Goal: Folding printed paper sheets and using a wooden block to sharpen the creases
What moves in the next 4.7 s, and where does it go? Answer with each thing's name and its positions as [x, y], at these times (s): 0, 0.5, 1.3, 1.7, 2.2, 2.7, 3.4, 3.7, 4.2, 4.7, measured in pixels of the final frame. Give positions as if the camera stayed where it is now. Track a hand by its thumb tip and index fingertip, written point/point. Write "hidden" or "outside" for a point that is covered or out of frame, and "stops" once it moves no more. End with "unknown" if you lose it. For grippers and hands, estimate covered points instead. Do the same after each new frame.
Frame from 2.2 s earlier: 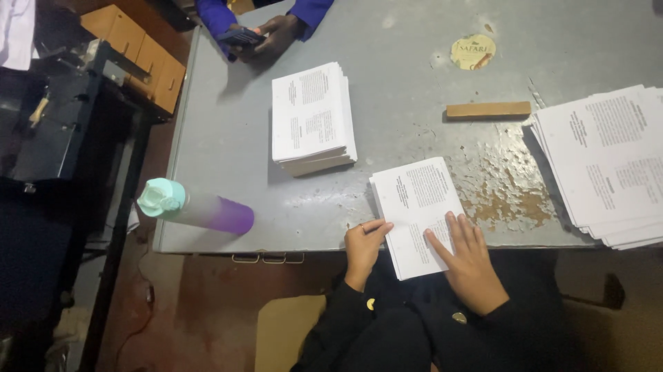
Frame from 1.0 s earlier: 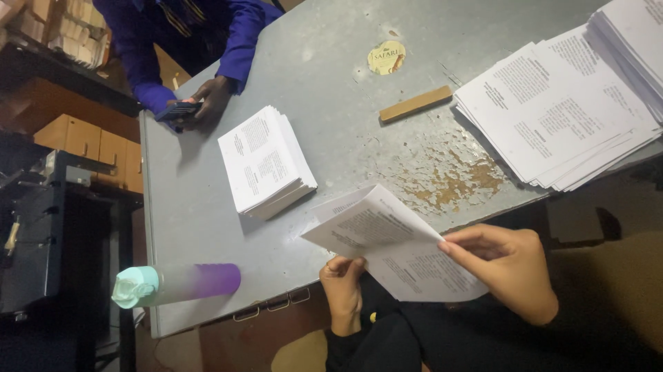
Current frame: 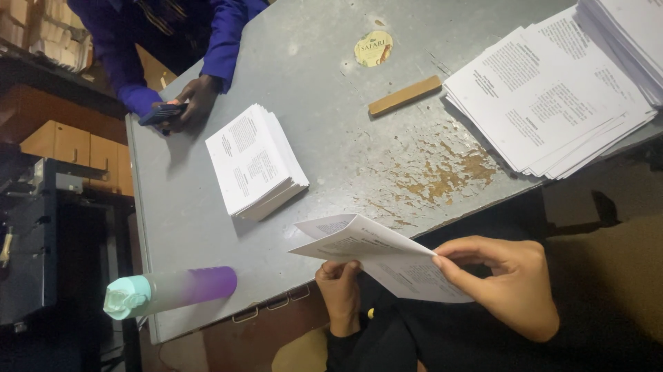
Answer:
folded printed paper sheet: [376, 257] [376, 258] [378, 192] [378, 189] [376, 191] [376, 188] [374, 193] [373, 193] [375, 193] [369, 191]
wooden block: [405, 96] [405, 96] [405, 96] [405, 96] [405, 96] [405, 96] [406, 98] [440, 173] [420, 129] [474, 178]
left hand: [356, 261]/[355, 267] [357, 262]/[354, 268] [349, 209]/[343, 205] [347, 203]/[343, 199] [348, 205]/[327, 199] [401, 208]/[406, 192] [403, 212]/[407, 196] [403, 212]/[402, 199] [404, 213]/[398, 199] [398, 212]/[388, 192]
right hand: [438, 258]/[436, 257] [439, 258]/[436, 257] [416, 180]/[416, 170] [411, 176]/[411, 168] [412, 177]/[411, 172] [413, 174]/[414, 169] [390, 114]/[379, 100] [416, 182]/[404, 178] [395, 136]/[393, 139] [459, 185]/[443, 174]

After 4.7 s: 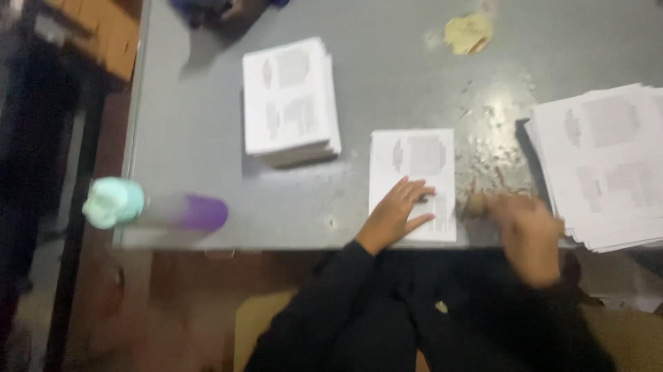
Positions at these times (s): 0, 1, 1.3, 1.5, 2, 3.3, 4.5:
wooden block: [513, 212] [513, 167] stops
folded printed paper sheet: [287, 96] [287, 96] [287, 96] [288, 101] [324, 151] [403, 211] [416, 203]
left hand: [434, 219]/[433, 194] [325, 129]/[296, 116] [326, 128]/[304, 112] [317, 129]/[305, 102] [335, 186]/[332, 169] [367, 173]/[378, 162] [450, 235]/[444, 204]

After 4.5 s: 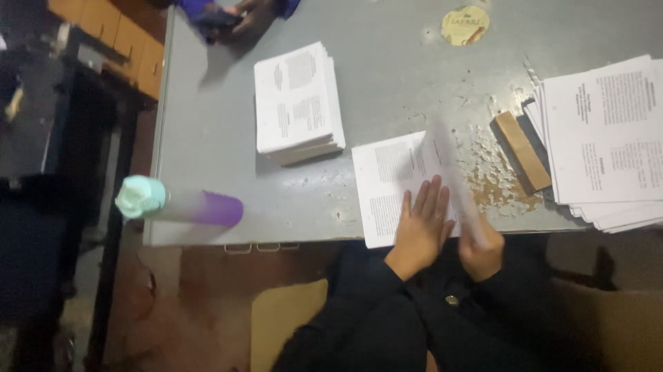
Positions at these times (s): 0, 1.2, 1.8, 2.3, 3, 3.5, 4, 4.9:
folded printed paper sheet: [414, 188] [420, 204] [417, 207] [422, 208] [426, 212] [430, 219] [416, 227] [419, 232]
left hand: [452, 222]/[445, 191] [381, 199]/[387, 200] [387, 209]/[379, 202] [390, 215]/[378, 207] [385, 222]/[377, 213] [381, 228]/[372, 224] [375, 229]/[365, 233] [377, 231]/[370, 232]
right hand: [465, 221]/[460, 212] [443, 233]/[427, 225] [436, 254]/[432, 235] [440, 224]/[458, 198] [459, 220]/[470, 211] [479, 226]/[484, 224] [476, 250]/[479, 247] [482, 253]/[481, 259]

